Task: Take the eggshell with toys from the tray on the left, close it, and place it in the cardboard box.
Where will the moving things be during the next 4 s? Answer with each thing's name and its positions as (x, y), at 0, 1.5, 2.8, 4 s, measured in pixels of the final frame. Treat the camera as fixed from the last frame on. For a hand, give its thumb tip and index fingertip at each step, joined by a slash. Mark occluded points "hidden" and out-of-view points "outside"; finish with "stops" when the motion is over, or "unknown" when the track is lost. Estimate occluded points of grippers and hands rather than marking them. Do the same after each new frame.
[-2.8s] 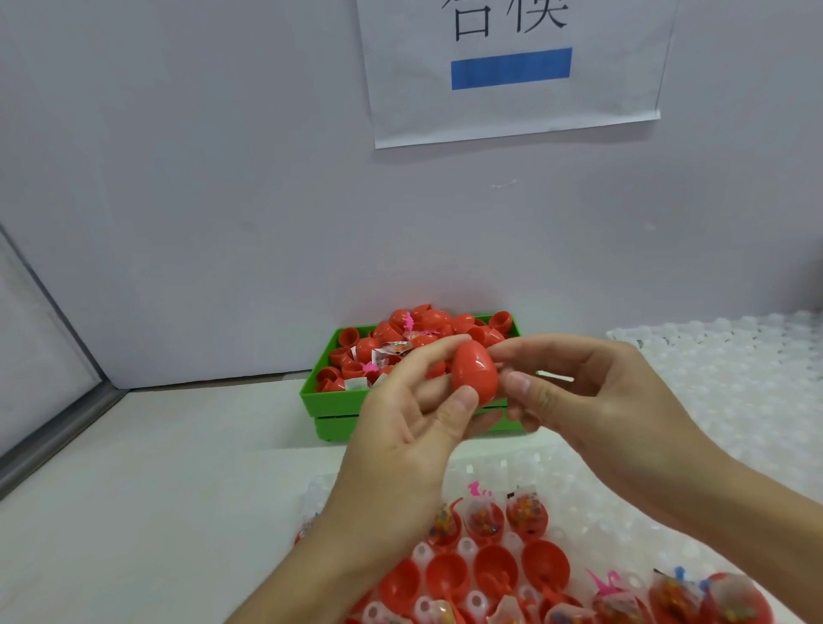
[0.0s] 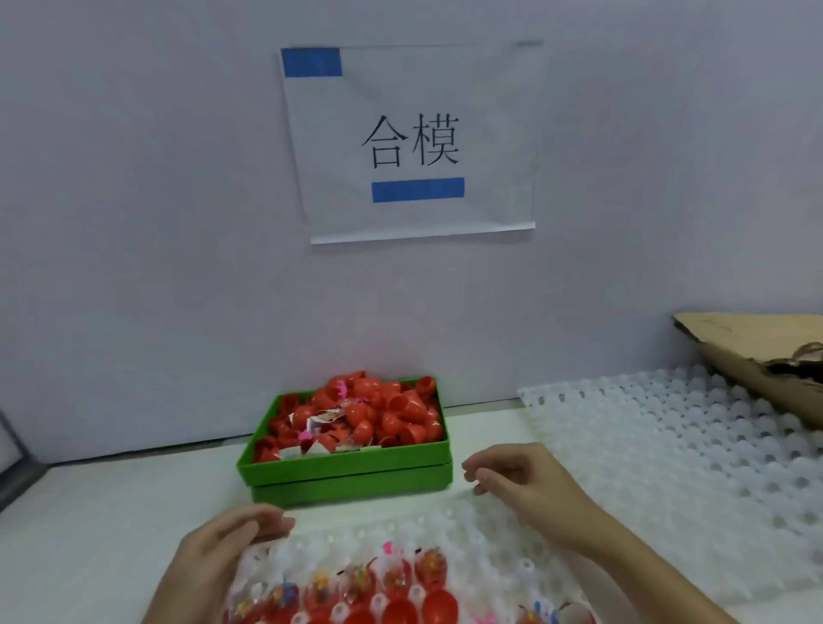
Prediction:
red eggshell with blue toy: (436, 588) (438, 553) (378, 507) (372, 504)

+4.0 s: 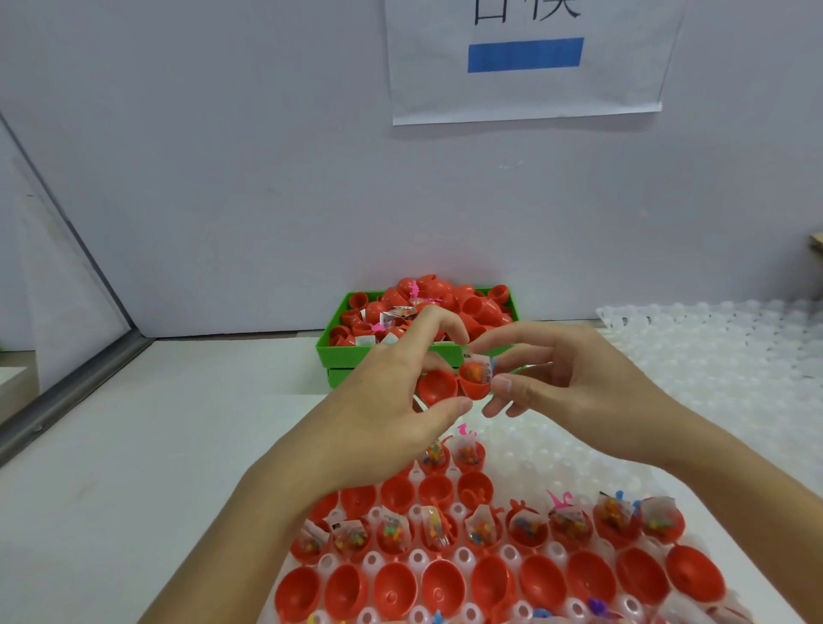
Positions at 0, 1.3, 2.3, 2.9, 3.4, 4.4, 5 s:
red eggshell with blue toy: (458, 382) (470, 373) (464, 366) (468, 363) (459, 362) (463, 356) (470, 355)
left hand: (477, 399)/(472, 346) (493, 382)/(500, 356) (475, 366)/(491, 340) (481, 359)/(491, 328) (481, 345)/(479, 338) (482, 367)/(482, 325) (477, 368)/(480, 318)
right hand: (489, 380)/(468, 353) (481, 361)/(477, 368) (483, 359)/(469, 349) (491, 360)/(476, 342) (472, 370)/(471, 355) (481, 373)/(470, 336) (494, 361)/(480, 339)

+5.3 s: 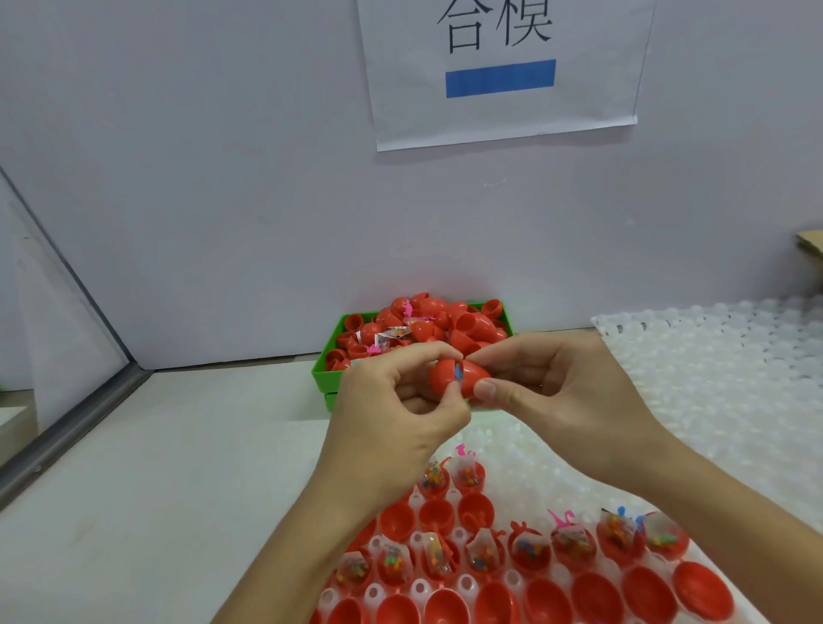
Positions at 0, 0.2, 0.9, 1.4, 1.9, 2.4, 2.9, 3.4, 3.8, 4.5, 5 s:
red eggshell with blue toy: (459, 380) (453, 383) (464, 366) (453, 382) (467, 371) (470, 367) (467, 372) (471, 371) (473, 368) (472, 375) (469, 383)
left hand: (461, 384)/(478, 360) (460, 384)/(471, 369) (468, 381)/(480, 327) (465, 375)/(467, 375) (477, 369)/(478, 357) (482, 371)/(477, 346) (464, 369)/(465, 360) (469, 378)/(466, 352) (479, 392)/(474, 349) (479, 392)/(474, 358) (500, 395)/(478, 374)
right hand: (474, 387)/(462, 367) (467, 392)/(458, 368) (488, 374)/(469, 354) (465, 385)/(457, 366) (480, 375)/(469, 357) (481, 373)/(468, 352) (482, 376)/(467, 355) (484, 378)/(473, 350) (485, 375)/(474, 354) (483, 377)/(478, 360) (455, 394)/(446, 361)

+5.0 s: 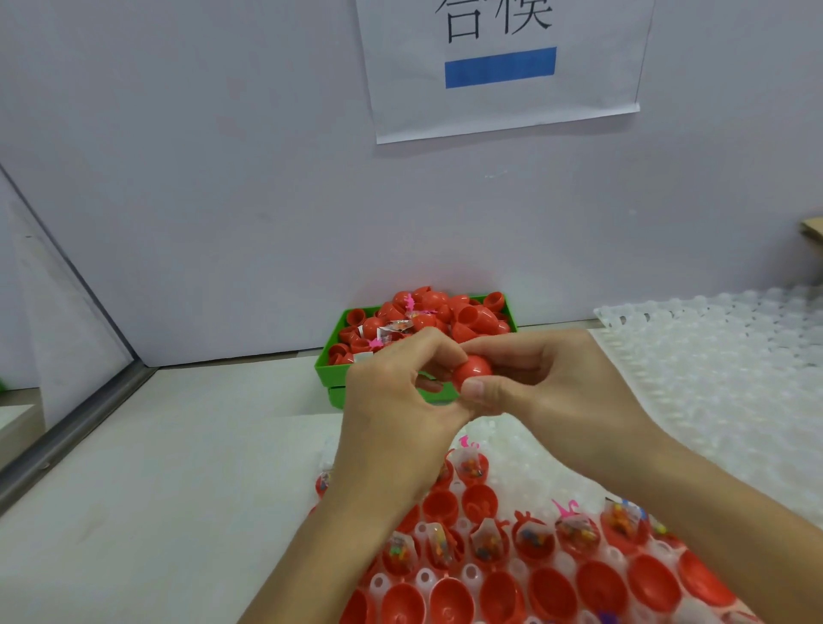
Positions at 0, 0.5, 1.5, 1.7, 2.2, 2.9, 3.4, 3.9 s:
red eggshell with blue toy: (472, 374) (475, 379) (475, 367) (468, 358) (461, 351) (477, 356) (473, 330) (474, 343)
left hand: (503, 386)/(481, 365) (479, 371)/(493, 337) (472, 364)/(480, 343) (454, 349)/(478, 345) (473, 365)/(462, 335) (496, 374)/(478, 336) (497, 351)/(471, 332) (471, 336)/(495, 319)
right hand: (457, 386)/(449, 352) (477, 396)/(452, 340) (471, 383)/(464, 347) (467, 382)/(461, 331) (477, 365)/(469, 339) (487, 350)/(465, 326) (507, 329)/(478, 301) (497, 328)/(477, 315)

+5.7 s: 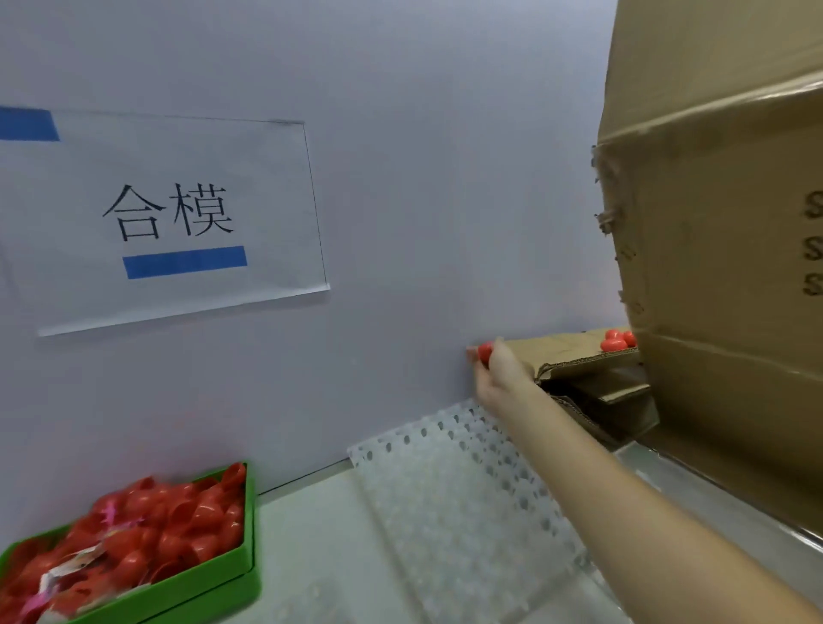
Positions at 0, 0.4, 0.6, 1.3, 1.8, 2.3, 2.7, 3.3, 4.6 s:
red eggshell with pink toy: outside outside outside outside outside outside outside (188, 600) (201, 590)

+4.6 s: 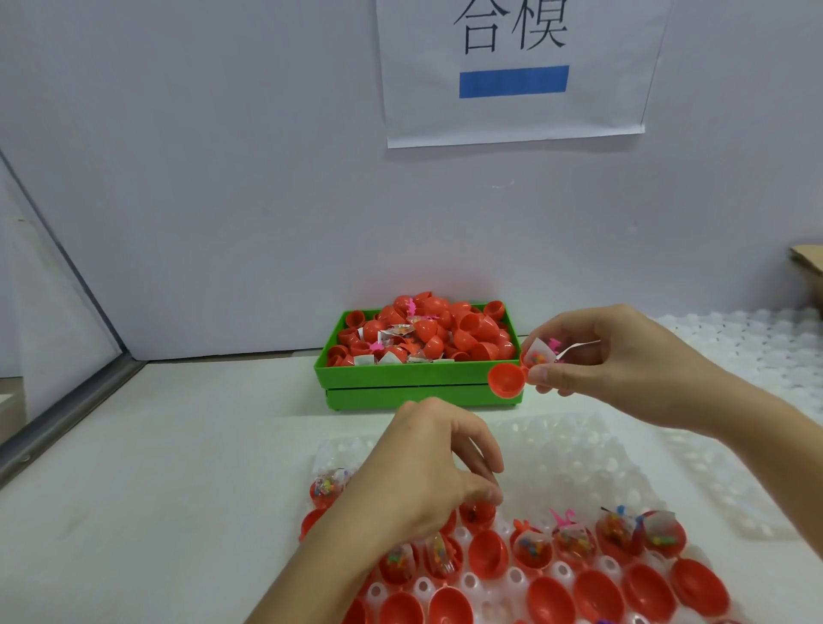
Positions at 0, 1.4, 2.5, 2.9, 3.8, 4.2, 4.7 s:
red eggshell with pink toy: (525, 371) (465, 382) (466, 380) (466, 377) (461, 378) (471, 365) (468, 369)
left hand: (503, 493)/(504, 480) (474, 367)/(481, 366) (480, 369)/(489, 361) (492, 374)/(503, 346) (487, 353)/(480, 337) (477, 381)/(466, 343) (480, 385)/(490, 348)
right hand: (524, 376)/(524, 364) (476, 408)/(469, 371) (482, 403)/(470, 372) (479, 398)/(470, 363) (485, 366)/(470, 363) (496, 361)/(481, 359) (476, 382)/(475, 361)

